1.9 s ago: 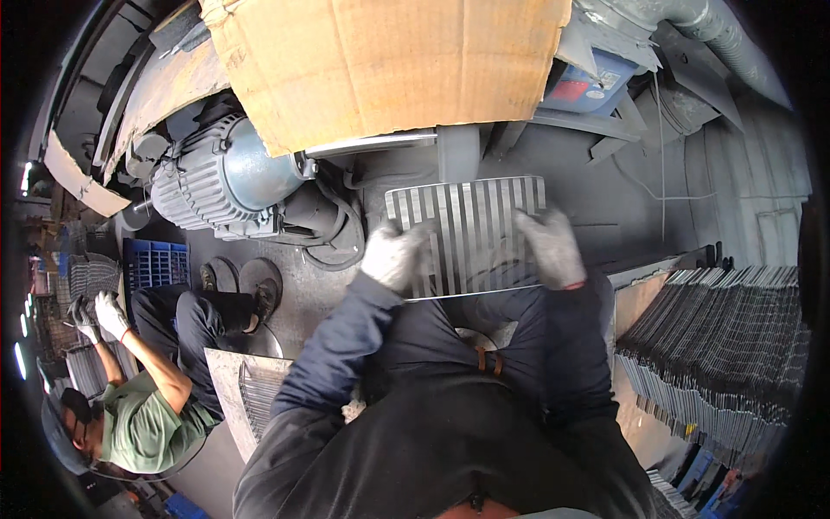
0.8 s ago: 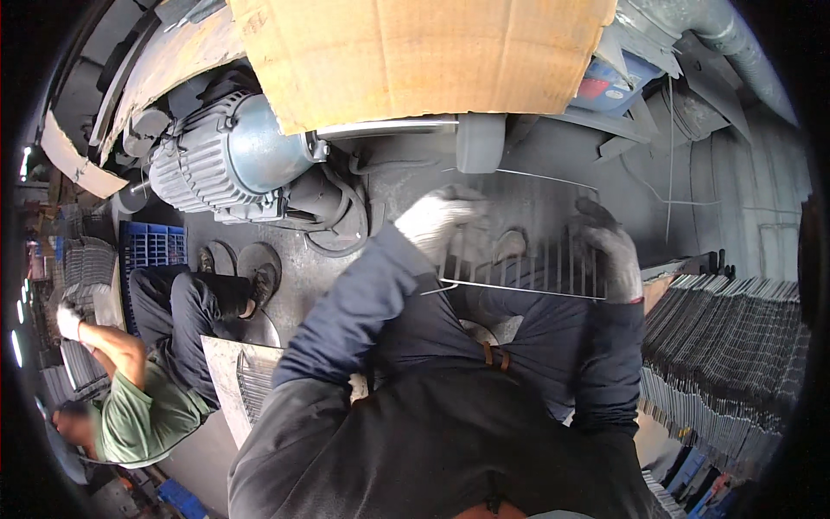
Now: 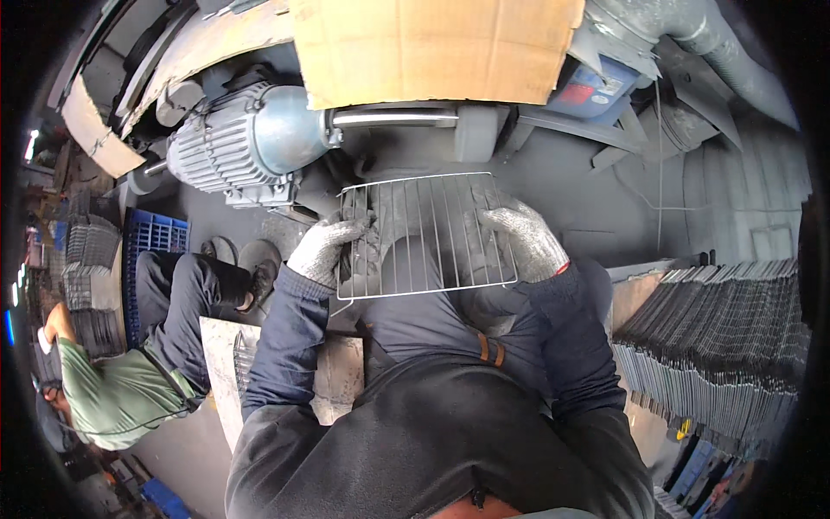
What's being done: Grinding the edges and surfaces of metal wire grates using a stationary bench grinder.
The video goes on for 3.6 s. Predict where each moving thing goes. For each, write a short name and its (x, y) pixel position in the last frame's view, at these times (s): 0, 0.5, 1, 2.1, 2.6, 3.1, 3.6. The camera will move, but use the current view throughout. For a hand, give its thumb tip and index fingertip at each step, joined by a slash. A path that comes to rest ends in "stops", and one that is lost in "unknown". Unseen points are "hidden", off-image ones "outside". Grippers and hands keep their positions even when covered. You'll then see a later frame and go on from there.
metal wire grate: (423, 235) (468, 184) (472, 220) (472, 199) (428, 206) (408, 248) (399, 258)
left hand: (357, 221)/(367, 212) (398, 173)/(415, 170) (408, 205)/(420, 195) (399, 149)/(418, 161) (364, 192)/(382, 188) (359, 265)/(353, 252) (350, 267)/(341, 261)
right hand: (488, 212)/(474, 216) (535, 175)/(519, 175) (542, 208)/(527, 196) (522, 205)/(516, 199) (503, 193)/(489, 191) (469, 234)/(463, 221) (461, 256)/(457, 237)

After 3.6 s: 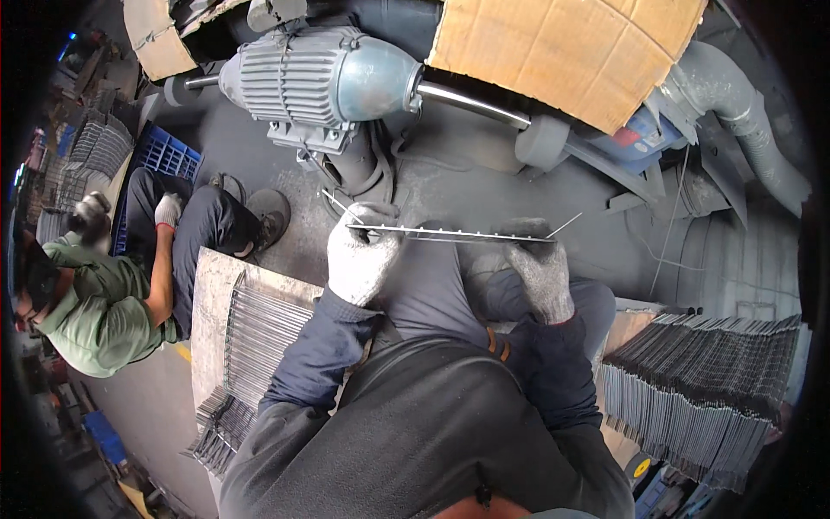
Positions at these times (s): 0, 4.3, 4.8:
left hand: (397, 232)/(391, 224) (473, 247)/(470, 233) (386, 263)/(380, 235)

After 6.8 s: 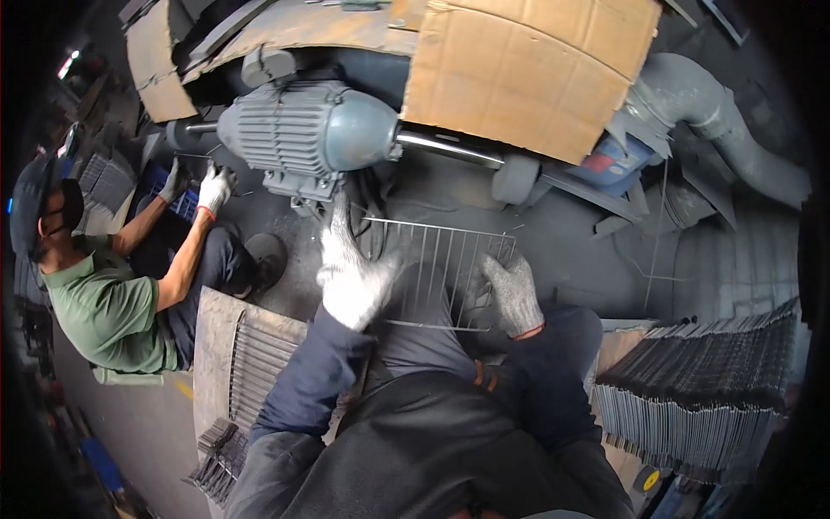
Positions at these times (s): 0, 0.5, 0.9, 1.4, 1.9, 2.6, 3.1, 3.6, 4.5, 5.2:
metal wire grate: (434, 276) (532, 261) (479, 251) (460, 246) (457, 246) (465, 250) (527, 283) (540, 250) (524, 262) (512, 262)
left hand: (396, 246)/(358, 202) (508, 234)/(495, 231) (453, 222)/(446, 218) (439, 222)/(432, 216) (437, 217)/(431, 215) (432, 214)/(438, 210) (511, 254)/(510, 240) (478, 265)/(422, 221) (502, 235)/(491, 233) (486, 233)/(476, 235)
right hand: (482, 260)/(476, 260) (574, 247)/(572, 243) (527, 234)/(525, 245) (512, 229)/(510, 232) (509, 225)/(506, 228) (524, 236)/(515, 232) (599, 274)/(624, 257) (573, 291)/(578, 283) (568, 255)/(567, 249) (555, 254)/(551, 250)

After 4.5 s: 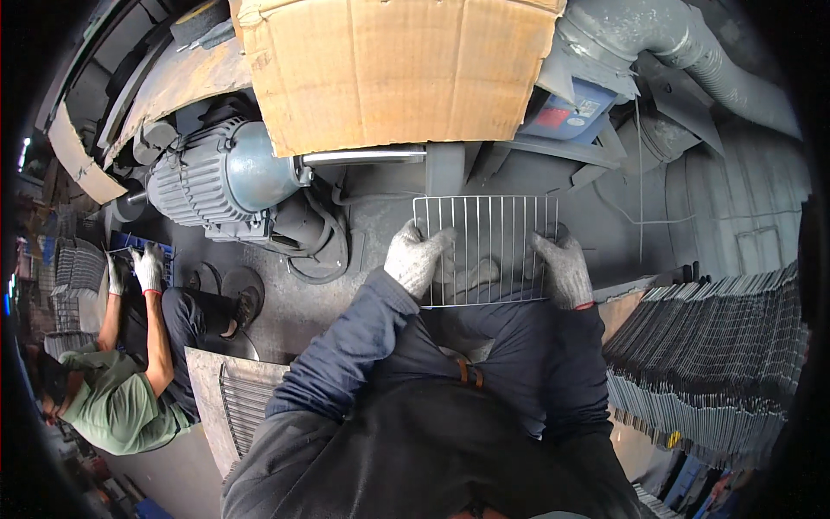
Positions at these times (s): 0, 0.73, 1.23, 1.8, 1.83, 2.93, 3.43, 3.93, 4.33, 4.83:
metal wire grate: (486, 250) (472, 251) (483, 251) (484, 249) (476, 249) (357, 260) (431, 217) (420, 279) (458, 261) (473, 278)
left hand: (447, 233)/(438, 231) (430, 235)/(421, 238) (446, 231)/(433, 234) (433, 226)/(434, 228) (425, 226)/(428, 228) (299, 251)/(308, 237) (379, 201)/(390, 204) (367, 281)/(362, 266) (388, 284)/(318, 245) (389, 301)/(390, 291)
right hand: (532, 237)/(532, 228) (517, 238)/(513, 232) (531, 238)/(529, 228) (535, 235)/(526, 227) (529, 235)/(520, 227) (413, 238)/(402, 231) (491, 203)/(485, 216) (510, 280)/(542, 242) (509, 284)/(519, 262) (528, 293)/(523, 284)

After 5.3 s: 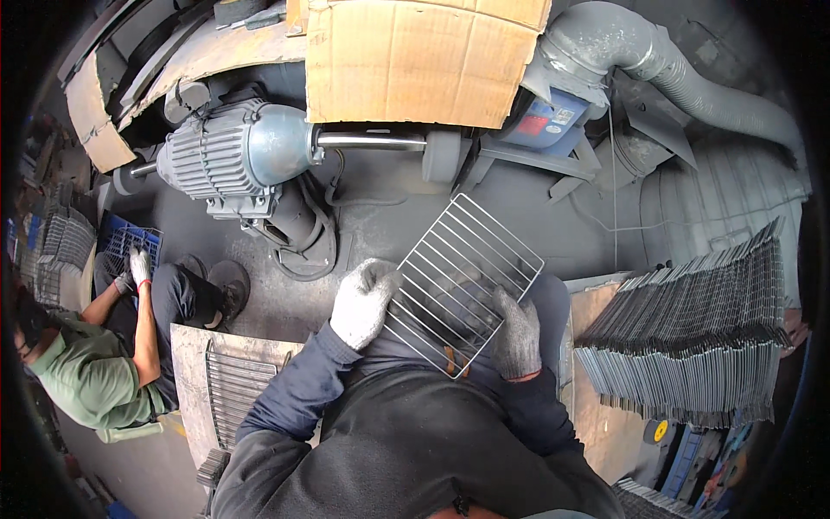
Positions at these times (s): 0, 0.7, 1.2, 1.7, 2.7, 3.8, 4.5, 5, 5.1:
metal wire grate: (460, 283) (433, 264) (438, 259) (481, 256) (481, 246) (545, 290) (767, 375) hidden hidden
left hand: (394, 276)/(396, 274) (385, 238)/(379, 236) (390, 229)/(386, 229) (424, 254)/(421, 233) (428, 225)/(429, 219) (483, 265)/(481, 237) (479, 300)/(479, 275) (307, 294)/(307, 276) (230, 315)/(223, 298)
right hand: (500, 288)/(494, 273) (479, 268)/(471, 258) (480, 268)/(478, 253) (544, 284)/(576, 266) (528, 260)/(531, 248) (593, 326)/(592, 325) unknown

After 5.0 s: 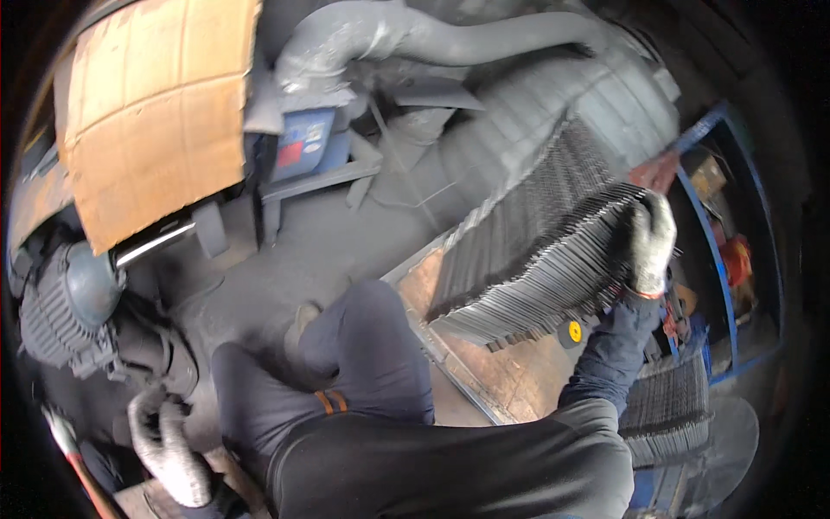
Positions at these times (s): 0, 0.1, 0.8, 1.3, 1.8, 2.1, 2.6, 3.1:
tall stack of wire grates: (538, 247) (538, 247) (538, 247) (538, 247) (534, 227) (501, 206) (487, 199) (543, 270)
left hand: (166, 405)/(158, 389) (135, 455)/(122, 443) (148, 374)/(125, 345) (415, 354)/(412, 309) (475, 292)/(467, 257) (426, 309)/(414, 281) (417, 332)/(418, 322) (427, 360)/(430, 350)
right hand: (640, 207)/(645, 195) (647, 205)/(656, 193) (507, 320)/(556, 316) (542, 346)/(564, 342) (531, 294)/(517, 286) (520, 284)/(508, 276) (501, 271)/(492, 261) (552, 354)/(545, 344)

